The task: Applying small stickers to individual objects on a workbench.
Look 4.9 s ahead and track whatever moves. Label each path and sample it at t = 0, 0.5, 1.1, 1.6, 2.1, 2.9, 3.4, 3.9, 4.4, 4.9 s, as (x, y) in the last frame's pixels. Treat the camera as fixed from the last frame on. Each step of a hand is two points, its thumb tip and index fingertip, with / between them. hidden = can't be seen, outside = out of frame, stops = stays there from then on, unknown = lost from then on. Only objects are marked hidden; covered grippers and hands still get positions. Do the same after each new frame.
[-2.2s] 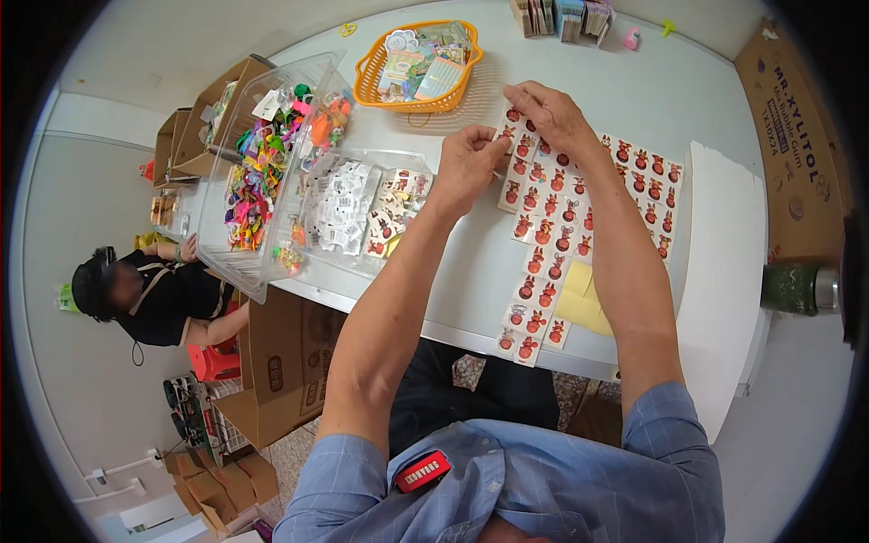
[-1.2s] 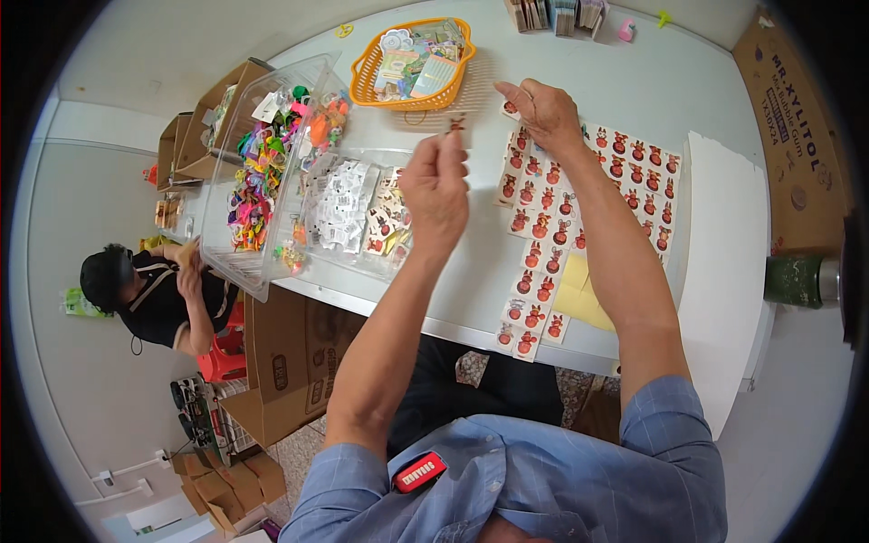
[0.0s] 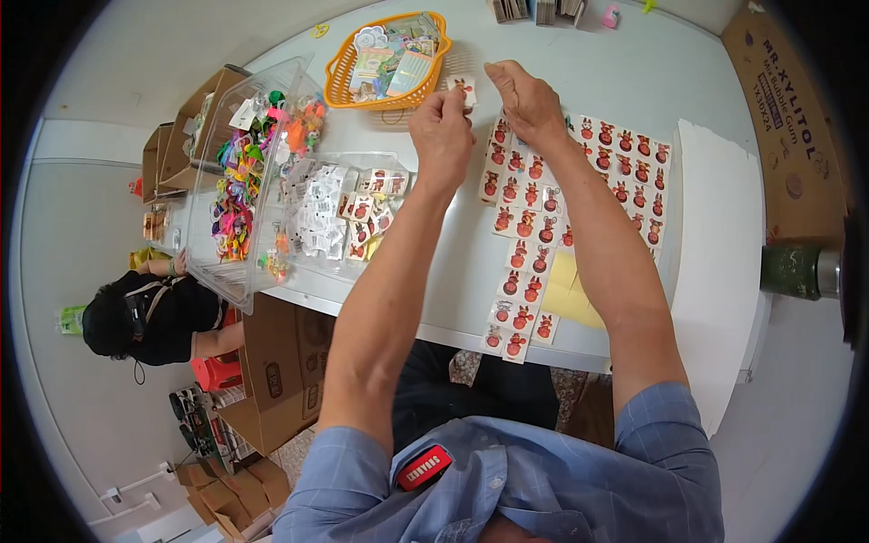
short strip of red rabbit stickers: (494, 168) (494, 168) (494, 168) (495, 170) (487, 181) (495, 171) (491, 172) (477, 171) (488, 180) (489, 182)
left hand: (459, 86)/(471, 98) (335, 195)/(324, 190) (502, 179)/(482, 190) (502, 187)/(483, 191) (506, 190)/(482, 181) (501, 184)/(492, 203) (495, 185)/(486, 208) (483, 190)/(477, 211) (498, 182)/(491, 206) (500, 180)/(494, 199)
right hand: (489, 66)/(499, 80) (486, 69)/(497, 80) (491, 68)/(498, 87) (474, 106)/(499, 106) (474, 120)/(511, 121) (477, 102)/(511, 113) (470, 107)/(503, 114) (466, 114)/(498, 116) (487, 23)/(483, 28) (520, 184)/(523, 143)

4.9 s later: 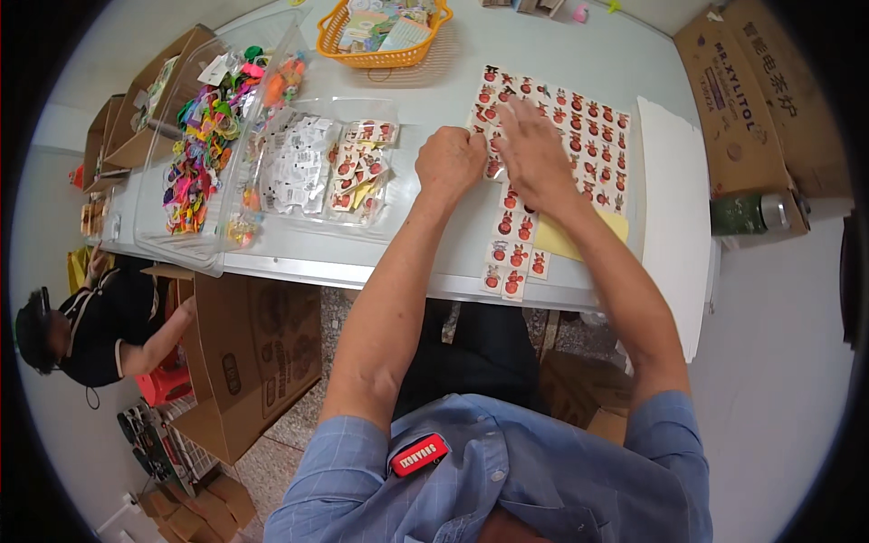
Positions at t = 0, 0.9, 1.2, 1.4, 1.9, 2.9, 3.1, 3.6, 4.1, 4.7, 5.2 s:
short strip of red rabbit stickers: (478, 133) (386, 130) (425, 161) (402, 172) hidden hidden hidden hidden hidden hidden hidden
left hand: (478, 137)/(469, 156) (389, 154)/(390, 188) (406, 193)/(396, 210) (386, 195)/(380, 215) (335, 178)/(317, 193) (343, 180)/(330, 184) (363, 156)/(352, 160) (504, 177)/(480, 171) (504, 180)/(486, 180) (505, 178)/(482, 169) (504, 175)/(490, 179)
right hand: (500, 139)/(502, 105) (509, 134)/(510, 110) (442, 151)/(427, 139) (403, 153)/(413, 166) (404, 79)/(414, 66) (510, 111)/(508, 107) (514, 113)/(505, 105) (513, 144)/(488, 135) (516, 149)/(500, 140) (517, 144)/(505, 137) (516, 146)/(498, 138)

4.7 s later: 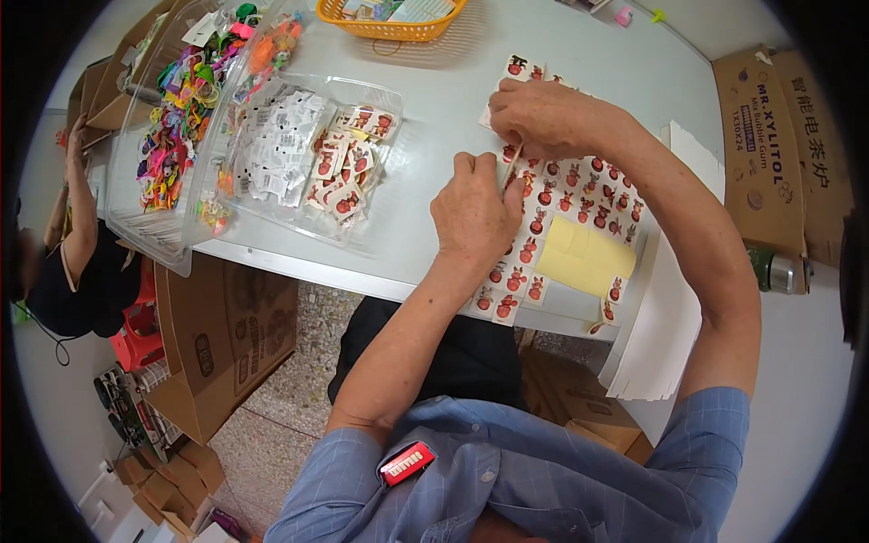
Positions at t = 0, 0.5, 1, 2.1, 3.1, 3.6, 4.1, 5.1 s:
short strip of red rabbit stickers: (512, 166) (511, 163) (512, 161) (510, 135) (393, 106) hidden hidden hidden
block of red rabbit stickers: (490, 113) (490, 113) (490, 113) (490, 113) (490, 113) (490, 113) (490, 113) (509, 108)
left hand: (514, 186)/(490, 171) (513, 183)/(497, 183) (513, 181)/(497, 181) (354, 170)/(336, 159) (388, 118)/(382, 114) (478, 144)/(460, 116) (496, 124)/(477, 114) (495, 127)/(473, 115)
right hand: (533, 149)/(521, 140) (532, 151)/(513, 139) (531, 150)/(514, 142) (517, 142)/(510, 137) (517, 113)/(498, 93) (519, 56)/(512, 40) (566, 24)/(558, 14) (487, 49)/(499, 38)

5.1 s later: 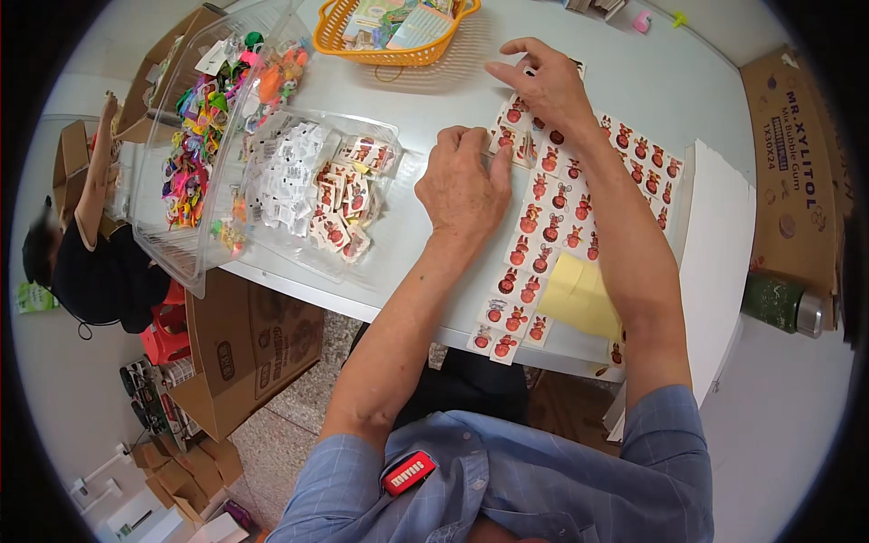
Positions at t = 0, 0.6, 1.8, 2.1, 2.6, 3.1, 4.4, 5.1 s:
block of red rabbit stickers: (511, 136) (509, 133) (475, 141) (470, 142) (378, 153) (322, 137) hidden hidden
sticker pair with black and red figures: hidden hidden hidden hidden hidden hidden (523, 109) (541, 90)
left hand: (503, 154)/(482, 141) (513, 141)/(498, 155) (453, 145)/(474, 145) (442, 147)/(465, 157) (352, 156)/(381, 160) (295, 196)/(298, 196) (475, 204)/(458, 175) (538, 98)/(521, 101)
right hand: (493, 69)/(508, 55) (505, 59)/(512, 51) (496, 47)/(487, 59) (452, 104)/(460, 124) (397, 119)/(410, 133) (323, 146)/(340, 139) (531, 78)/(551, 73) (538, 85)/(544, 87)

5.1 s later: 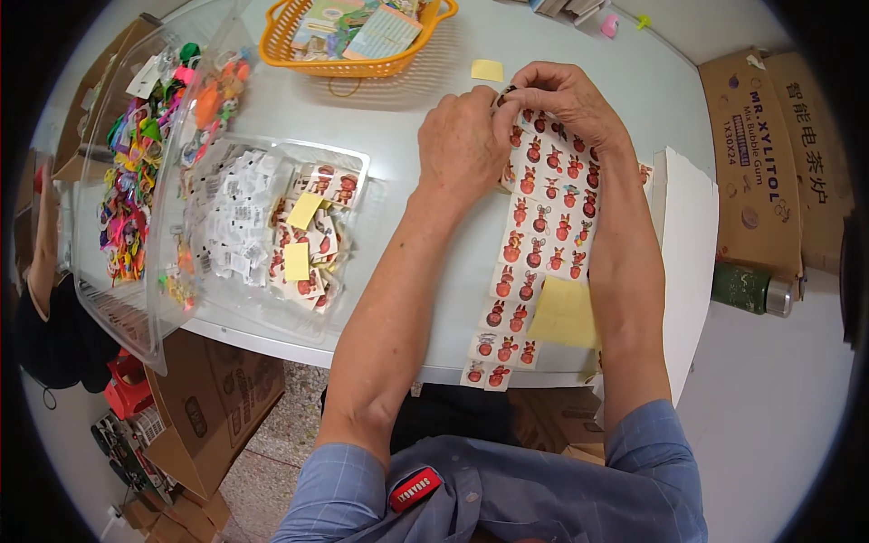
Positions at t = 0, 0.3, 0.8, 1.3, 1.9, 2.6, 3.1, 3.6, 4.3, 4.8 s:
sticker pair with black and red figures: (505, 99) (500, 99) (495, 92) (500, 101) (361, 111) hidden hidden hidden hidden hidden
pair of red rabbit stickers: (508, 174) (508, 174) (508, 174) (508, 174) (508, 174) (508, 174) (455, 159) (343, 186) hidden hidden
left hand: (512, 112)/(490, 115) (498, 112)/(483, 114) (489, 101)/(481, 110) (503, 98)/(500, 103) (274, 206)/(272, 200) (461, 242)/(441, 215) (466, 181)/(446, 170) (323, 263)/(275, 233) (280, 288)/(229, 255) (461, 320)/(454, 297)
right hand: (510, 98)/(515, 99) (509, 97)/(508, 97) (508, 115)/(493, 83) (506, 77)/(496, 80) (331, 91)/(334, 79) (487, 135)/(484, 113) (471, 143)/(484, 142) (364, 182)/(381, 169) (436, 74)/(441, 55) (556, 90)/(572, 82)

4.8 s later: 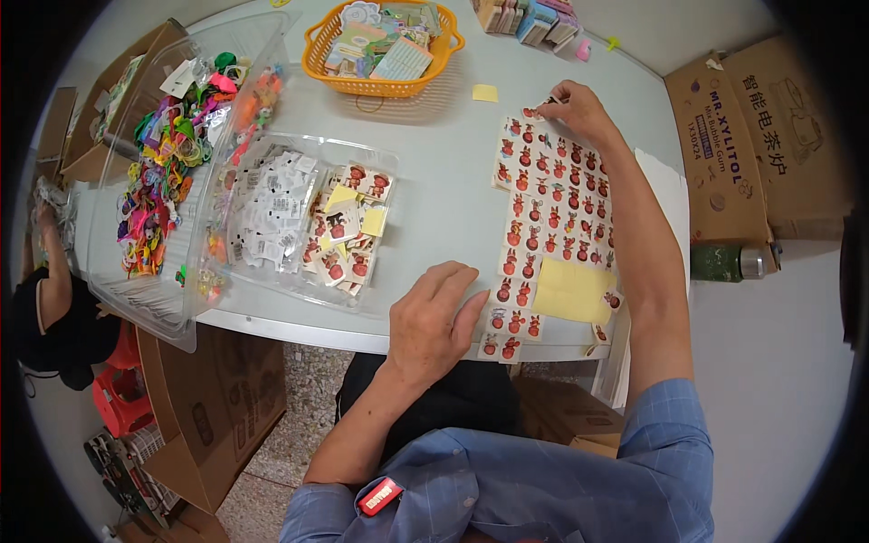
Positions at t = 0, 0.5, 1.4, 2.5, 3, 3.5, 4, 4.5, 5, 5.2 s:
curled sticker scrap: (591, 349) (591, 349) (591, 349) (591, 349) (591, 349) hidden hidden hidden hidden (623, 339)
left hand: (477, 294)/(470, 273) (510, 229)/(461, 162) (364, 251)/(329, 219) (468, 382)/(466, 375) (452, 383)/(447, 373) (435, 393)/(430, 382) (427, 396)/(426, 387) (460, 392)/(459, 369) (490, 371)/(489, 347) (496, 365)/(498, 342)
right hand: (539, 109)/(552, 102) (553, 107)/(562, 99) (482, 83)/(487, 67) (649, 249)/(646, 240) (615, 299)/(628, 268) (588, 340)/(593, 320) (587, 333)/(591, 321) (588, 358)/(596, 343) (590, 358)/(594, 345) (603, 344)/(610, 323)

